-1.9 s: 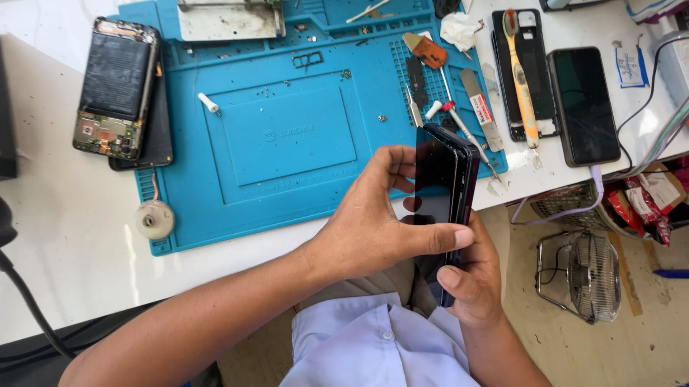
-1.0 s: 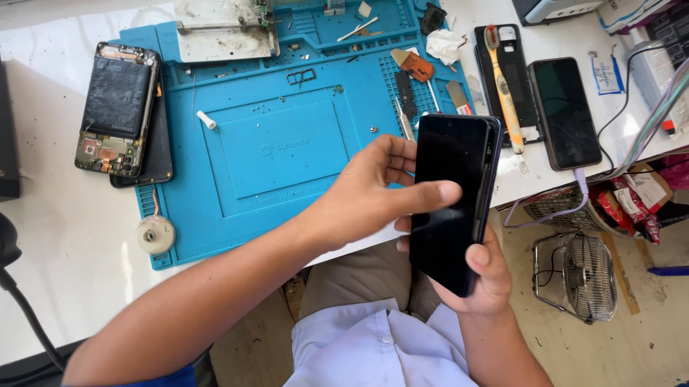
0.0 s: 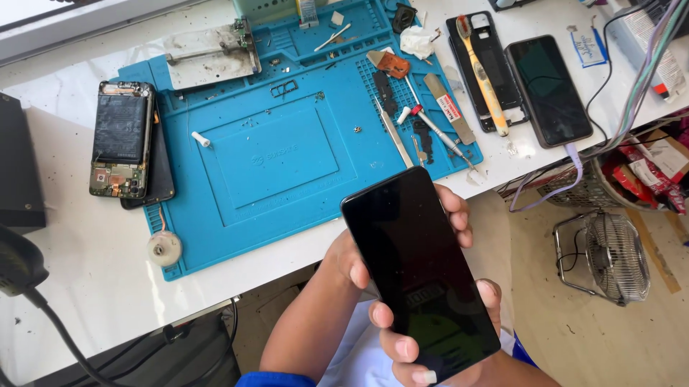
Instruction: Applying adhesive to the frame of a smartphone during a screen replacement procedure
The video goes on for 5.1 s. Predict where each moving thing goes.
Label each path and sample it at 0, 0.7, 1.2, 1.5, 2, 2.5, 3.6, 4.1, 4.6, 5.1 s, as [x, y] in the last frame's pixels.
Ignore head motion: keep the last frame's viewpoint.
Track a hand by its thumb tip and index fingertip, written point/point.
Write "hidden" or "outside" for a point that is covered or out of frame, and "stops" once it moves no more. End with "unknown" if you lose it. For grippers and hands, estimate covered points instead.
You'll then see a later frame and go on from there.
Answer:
black smartphone with loose screen: [420, 274] [425, 311] [411, 311] [389, 293] [311, 190] [296, 178] [301, 174] stops
left hand: [368, 286]/[453, 209] [402, 275]/[440, 254] [414, 293]/[411, 287] [390, 276]/[383, 262] [298, 228]/[295, 156] [296, 218]/[266, 181] [302, 214]/[274, 171] [302, 214]/[274, 171] [297, 212]/[275, 171] [297, 210]/[273, 171]
right hand: [490, 287]/[387, 275] [467, 310]/[391, 325] [441, 313]/[397, 324] [422, 285]/[366, 319] [395, 143]/[328, 176] [390, 169]/[370, 144] [382, 150]/[364, 123] [377, 153]/[362, 124] [375, 155]/[362, 123] [379, 150]/[364, 121]

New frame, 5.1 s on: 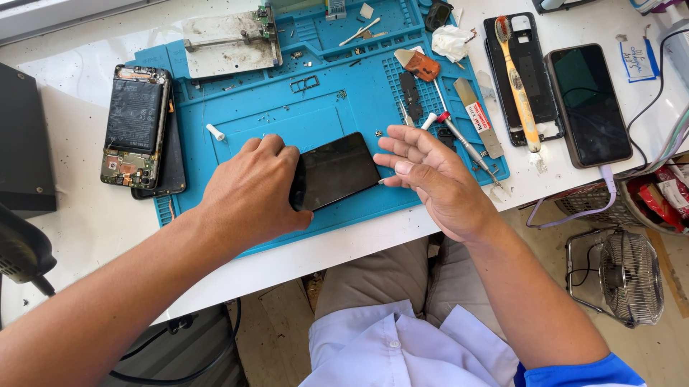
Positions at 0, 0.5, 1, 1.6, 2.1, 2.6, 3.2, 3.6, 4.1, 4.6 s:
silver adhesive tube with yellow neck: [335, 9] [335, 9] outside [493, 91] [432, 120] [415, 122] [408, 119] [405, 118] [400, 118] [395, 121]
left hand: [309, 218]/[287, 175] [306, 217]/[285, 177] [304, 217]/[286, 176] [306, 213]/[288, 170] [306, 211]/[290, 165] stops
right hand: [401, 166]/[387, 131] [382, 113]/[373, 75] outside [478, 92]/[479, 82] [424, 126]/[419, 109] [399, 128]/[403, 116] [390, 124]/[397, 113] [386, 122]/[393, 113] [383, 124]/[388, 113] [383, 126]/[387, 117]

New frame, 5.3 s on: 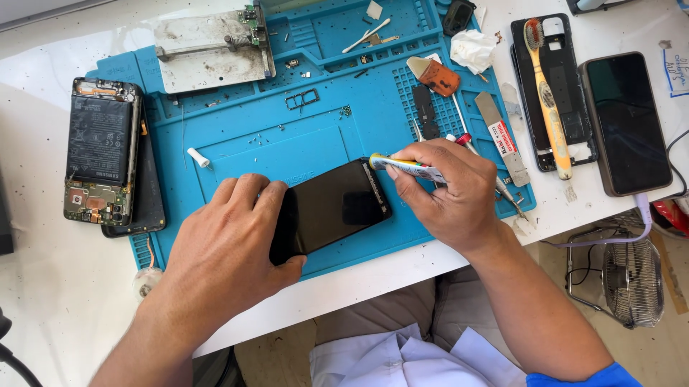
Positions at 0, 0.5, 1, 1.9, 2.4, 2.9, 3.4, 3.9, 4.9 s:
silver adhesive tube with yellow neck: [408, 167] [407, 168] [406, 169] [408, 164] [396, 161] [391, 162] [390, 162] [386, 164] [390, 157]
left hand: [299, 260]/[277, 202] [297, 258]/[277, 203] [299, 260]/[277, 203] [296, 260]/[272, 216] stops
right hand: [391, 168]/[397, 154] [392, 166]/[398, 153] [393, 167]/[398, 154] [395, 168]/[394, 151] [383, 162]/[380, 148] [378, 164]/[377, 148] [378, 164]/[378, 148] [377, 164]/[374, 150] [375, 160]/[377, 145]

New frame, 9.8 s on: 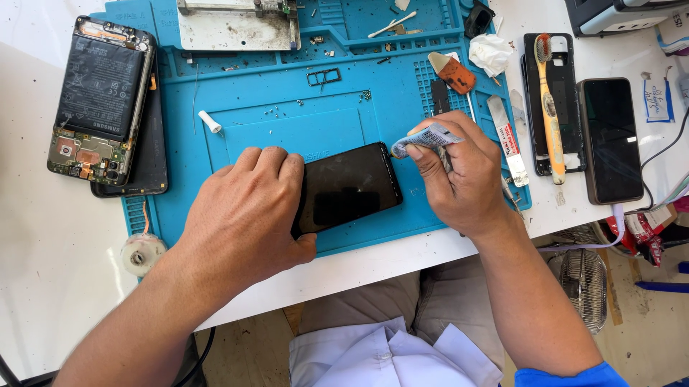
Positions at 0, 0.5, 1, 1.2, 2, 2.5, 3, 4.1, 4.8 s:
silver adhesive tube with yellow neck: [427, 139] [426, 145] [428, 148] [428, 151] [435, 160] [440, 166] [442, 173] [451, 182] [465, 164]
right hand: [413, 144]/[414, 134] [414, 150]/[414, 138] [413, 154]/[416, 143] [416, 158]/[416, 145] [420, 165]/[423, 153] [423, 172]/[426, 160] [427, 178]/[430, 166] [435, 189]/[435, 180] [447, 164]/[454, 154]

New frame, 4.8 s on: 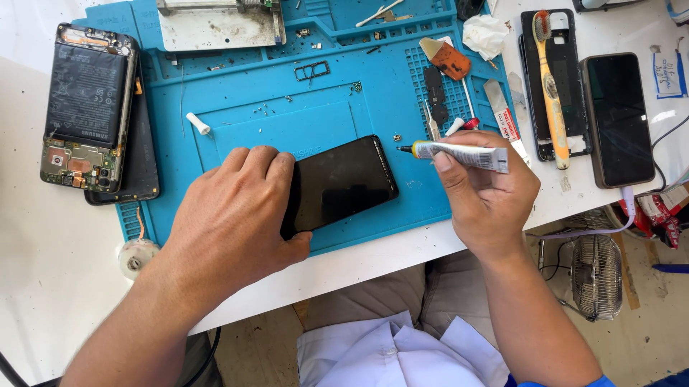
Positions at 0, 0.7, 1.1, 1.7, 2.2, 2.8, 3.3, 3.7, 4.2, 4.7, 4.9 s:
silver adhesive tube with yellow neck: [460, 155] [477, 162] [489, 190] [487, 207] [452, 222] [425, 221] [394, 230] [394, 232] [392, 230] [432, 255] [432, 253]
left hand: [306, 236]/[280, 185] [304, 228]/[280, 185] [305, 229]/[279, 185] [311, 234]/[284, 179] [311, 232]/[283, 178] [310, 231]/[285, 177] [307, 233]/[287, 175] [290, 237]/[288, 173] [275, 242]/[288, 167] [275, 244]/[288, 173] [278, 244]/[291, 167]
right hand: [440, 155]/[448, 144] [450, 159]/[464, 148] [469, 195]/[491, 180] [469, 212]/[485, 199] [431, 223]/[452, 212] [413, 233]/[421, 218] [383, 242]/[385, 229] [384, 243]/[386, 228] [381, 242]/[386, 226] [421, 265]/[427, 250] [419, 262]/[427, 249]

